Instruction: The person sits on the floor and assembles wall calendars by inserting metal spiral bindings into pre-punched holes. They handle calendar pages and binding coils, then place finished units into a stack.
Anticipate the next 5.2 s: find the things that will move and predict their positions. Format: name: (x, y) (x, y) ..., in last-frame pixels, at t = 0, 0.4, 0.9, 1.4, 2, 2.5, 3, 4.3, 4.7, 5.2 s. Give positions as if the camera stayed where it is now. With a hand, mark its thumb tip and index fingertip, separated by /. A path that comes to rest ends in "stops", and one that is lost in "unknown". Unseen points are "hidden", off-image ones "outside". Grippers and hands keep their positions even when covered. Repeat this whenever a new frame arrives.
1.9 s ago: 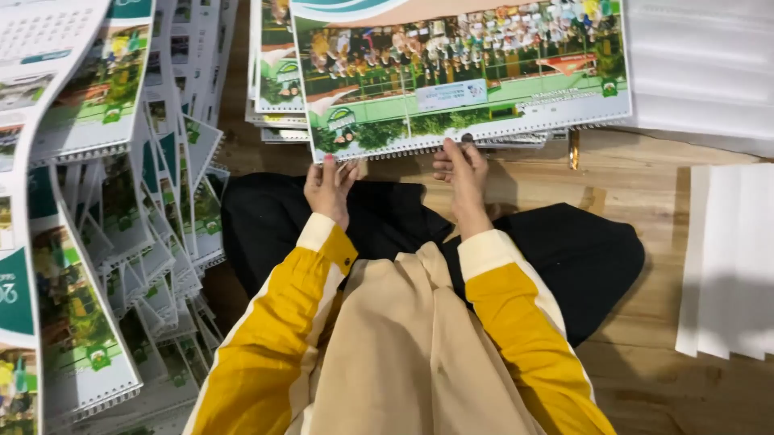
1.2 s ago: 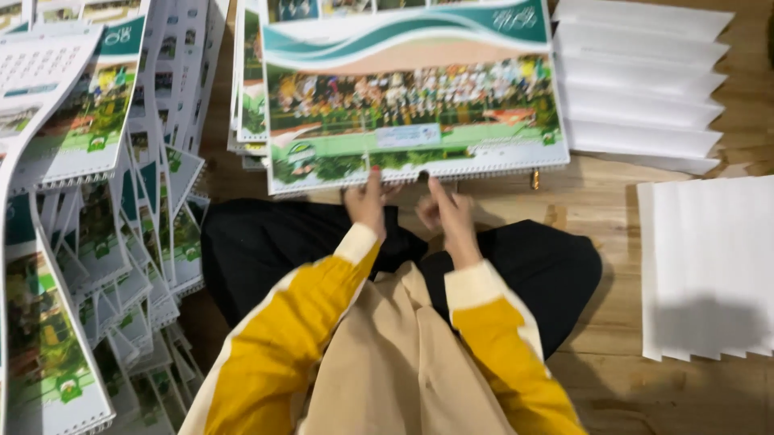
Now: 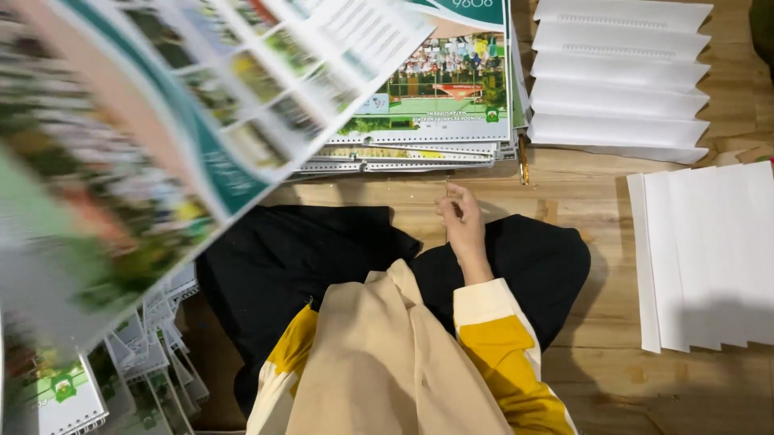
2026 wall calendar with punched pages: (441, 79) (441, 79) (441, 79) (377, 71) (371, 62) (371, 66) stops
right hand: (443, 199)/(447, 186) (460, 190)/(462, 178) (495, 142)/(510, 130) (525, 111)/(522, 96) (513, 126)/(521, 117) (511, 128)/(517, 117) (521, 113)/(518, 107) (524, 118)/(516, 115) (501, 137)/(510, 134) (509, 122)/(504, 111)

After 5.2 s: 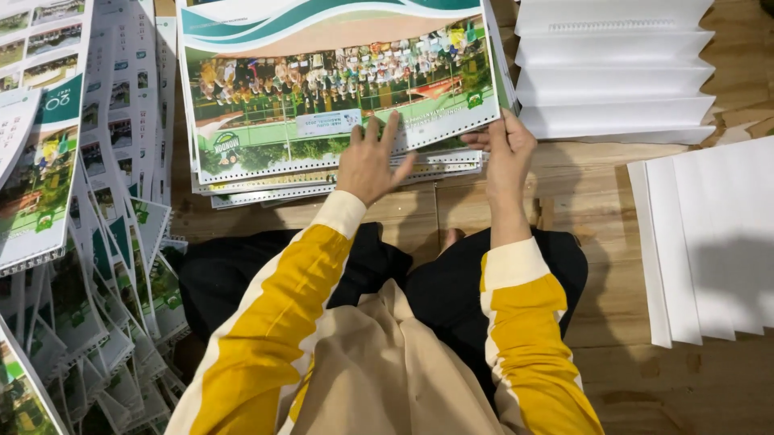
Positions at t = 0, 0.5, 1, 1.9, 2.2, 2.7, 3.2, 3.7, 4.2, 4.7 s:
2026 wall calendar with punched pages: (341, 75) (341, 72) (338, 73) (342, 72) (342, 67) (357, 84) (368, 93) (359, 92) outside outside
left hand: (411, 150)/(393, 110) (342, 122)/(351, 124) (361, 125)/(365, 126) (384, 150)/(388, 119) (391, 176)/(391, 155) (178, 200)/(223, 167) (232, 173)/(233, 169) (231, 175)/(221, 164) (141, 84)/(129, 83) (179, 152)/(163, 140)
right hand: (494, 119)/(488, 106) (490, 130)/(498, 125) (486, 120)/(493, 118) (510, 111)/(500, 121) (485, 117)/(487, 105) (511, 173)/(518, 151) (516, 134)/(535, 132) (492, 126)/(510, 112) (511, 12)/outside (508, 126)/(528, 103)

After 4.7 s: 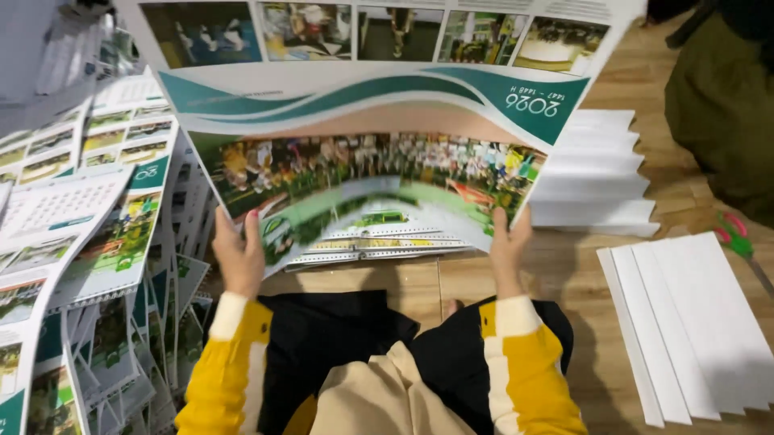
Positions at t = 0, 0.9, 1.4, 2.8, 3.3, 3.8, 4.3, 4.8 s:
2026 wall calendar with punched pages: (375, 103) (365, 150) (378, 146) (381, 136) (375, 135) (387, 151) stops
white wire binding coil: hidden hidden hidden hidden (539, 114) (443, 243) (430, 241) (446, 272)
left hand: (249, 213)/(238, 203) (249, 271)/(230, 249) (266, 276)/(243, 253) (255, 267)/(257, 258) (261, 272)/(248, 265) (405, 289)/(374, 247) (388, 260)/(384, 252) (411, 285)/(394, 283)
right hand: (499, 210)/(513, 195) (484, 229)/(492, 220) (483, 221)/(496, 195) (502, 175)/(518, 157) (555, 113)/(550, 106) (494, 214)/(489, 203) (497, 216)/(488, 212) (500, 253)/(508, 249)

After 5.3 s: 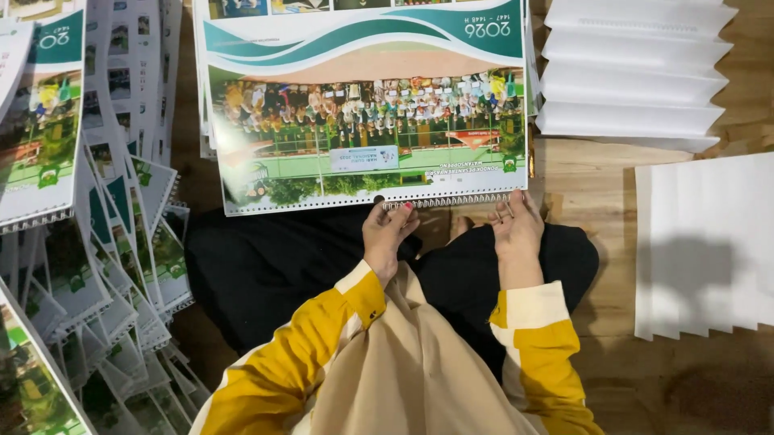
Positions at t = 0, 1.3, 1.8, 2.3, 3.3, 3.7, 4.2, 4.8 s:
2026 wall calendar with punched pages: (365, 82) (390, 85) (386, 86) (383, 89) (382, 96) (382, 92) (376, 92) (360, 87)
right hand: (515, 191)/(520, 188) (511, 185)/(516, 185) (508, 182)/(511, 187) (488, 186)/(494, 195) (505, 183)/(496, 192) (510, 180)/(503, 188) (517, 181)/(513, 184) (496, 191)/(504, 194)

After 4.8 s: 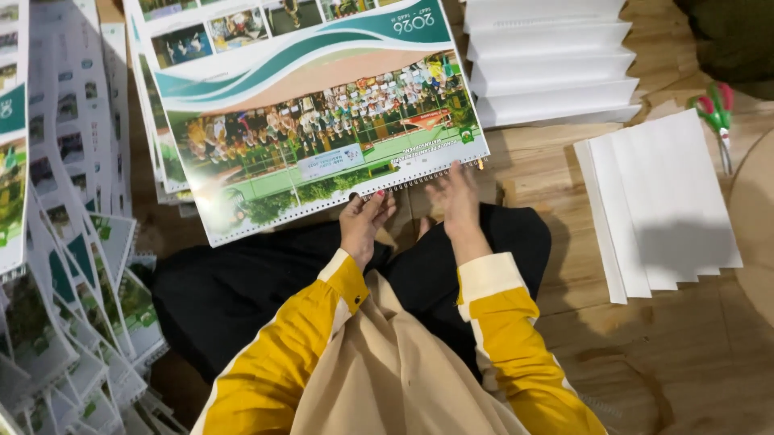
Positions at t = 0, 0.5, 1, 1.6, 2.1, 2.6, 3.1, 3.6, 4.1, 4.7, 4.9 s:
2026 wall calendar with punched pages: (308, 91) (300, 59) stops
white wire binding coil: hidden hidden hidden hidden hidden hidden (556, 86) (475, 186) (397, 233) (356, 247) (366, 260)
accordion-folded white paper tray: (550, 58) (550, 58) (563, 69) (562, 93) stops
left hand: (381, 195)/(380, 194) (386, 246)/(390, 237) (382, 237)/(388, 231) (377, 233)/(384, 229) (376, 229)/(385, 225) (378, 230)/(385, 227) (376, 236)/(383, 231) (382, 243)/(386, 234) (381, 256)/(381, 232) (324, 241)/(334, 245) (347, 263)/(352, 265)
right hand: (458, 161)/(467, 165) (539, 112)/(554, 112) (570, 143)/(602, 122) (493, 73)/(500, 59) (493, 84)/(507, 71) (498, 91)/(495, 93) (538, 89)/(544, 82) (482, 185)/(481, 173) (420, 229)/(415, 218) (404, 231)/(400, 219) (402, 220)/(401, 208)

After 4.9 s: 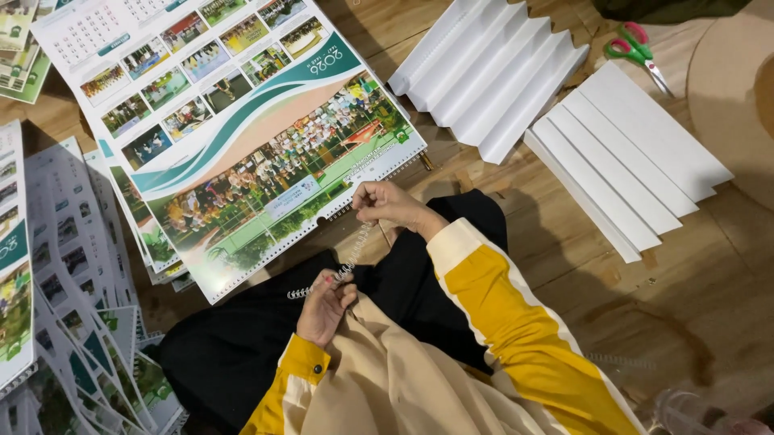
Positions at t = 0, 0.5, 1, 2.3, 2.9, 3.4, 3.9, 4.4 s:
white wire binding coil: (342, 268) (387, 299) (382, 300) (380, 306) (379, 296) (316, 274) (302, 261) (280, 265)
left hand: (330, 279)/(337, 280) (391, 307)/(388, 305) (386, 302)/(385, 300) (388, 311)/(389, 301) (390, 307)/(383, 295) (318, 276)/(319, 268) (304, 265)/(305, 259) (265, 272)/(276, 276)
right hand: (357, 220)/(353, 210) (379, 248)/(375, 242) (373, 243)/(370, 233) (372, 248)/(372, 235) (373, 241)/(368, 234) (377, 198)/(376, 204) (336, 230)/(337, 232) (306, 240)/(311, 247)

